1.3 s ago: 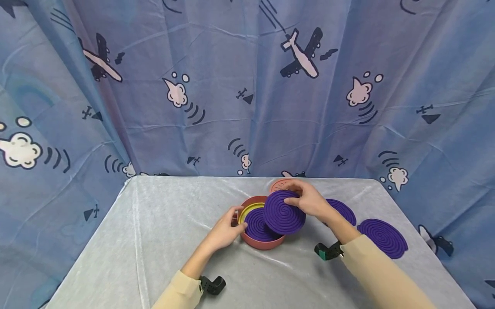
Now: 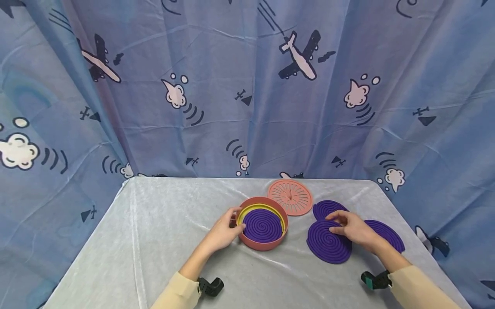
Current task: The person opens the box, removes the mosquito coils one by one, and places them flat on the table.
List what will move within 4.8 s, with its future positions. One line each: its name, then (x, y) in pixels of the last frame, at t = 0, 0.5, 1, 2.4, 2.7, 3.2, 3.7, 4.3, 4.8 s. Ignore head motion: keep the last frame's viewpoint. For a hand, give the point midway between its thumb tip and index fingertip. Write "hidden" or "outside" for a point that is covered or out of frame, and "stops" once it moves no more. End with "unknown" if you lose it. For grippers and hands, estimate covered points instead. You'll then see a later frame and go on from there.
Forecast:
purple mosquito coil: (329, 241) (334, 247) (340, 253) stops
left hand: (252, 216) (252, 216) (252, 216) (252, 216) (252, 216) (252, 216) (252, 208) (272, 206) (274, 210)
right hand: (336, 223) (339, 229) (345, 234) (290, 215) stops

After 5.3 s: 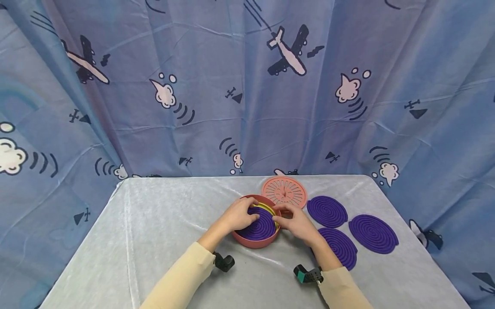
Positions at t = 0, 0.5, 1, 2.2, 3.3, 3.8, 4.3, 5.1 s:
purple mosquito coil: (257, 223) (256, 222) (256, 221) (225, 205) (163, 218) stops
left hand: (267, 209) (267, 208) (268, 209) (234, 188) (168, 205) (161, 207) (182, 200) (226, 199)

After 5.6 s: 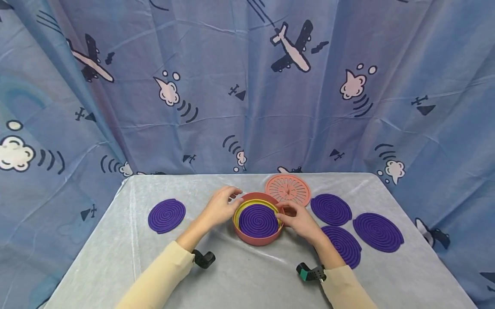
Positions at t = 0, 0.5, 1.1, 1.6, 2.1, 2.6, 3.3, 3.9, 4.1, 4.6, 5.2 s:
purple mosquito coil: (258, 221) (258, 221) (259, 221) (258, 219) (257, 218) (255, 214) (244, 203) (213, 200) (206, 204) (207, 212) (208, 213)
left hand: (251, 196) (266, 199) (271, 204) (269, 203) (270, 204) (268, 197) (254, 185) (221, 183) (214, 188) (214, 197) (215, 198)

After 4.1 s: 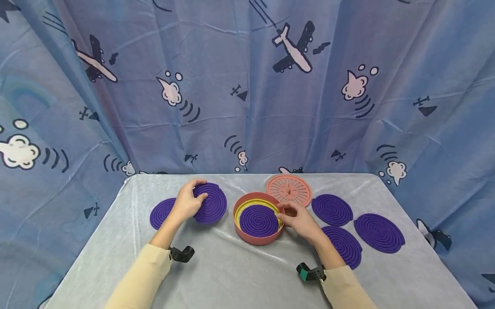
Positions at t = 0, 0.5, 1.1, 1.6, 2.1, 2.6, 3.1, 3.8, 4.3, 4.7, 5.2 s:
left hand: (216, 187) (215, 197) (216, 197) (224, 192) (241, 193) (257, 195) (268, 197) (274, 203) stops

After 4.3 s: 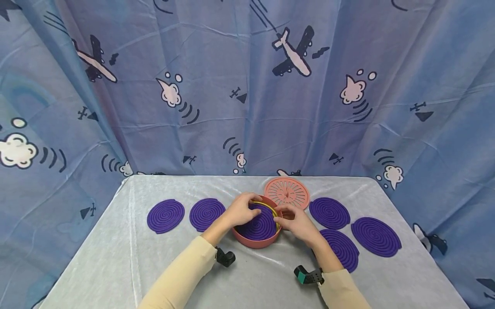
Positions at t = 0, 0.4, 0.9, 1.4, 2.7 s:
purple mosquito coil: (257, 222) (257, 221) (257, 222) (253, 214) (194, 219)
left hand: (270, 205) (270, 208) (270, 209) (266, 196) (204, 202)

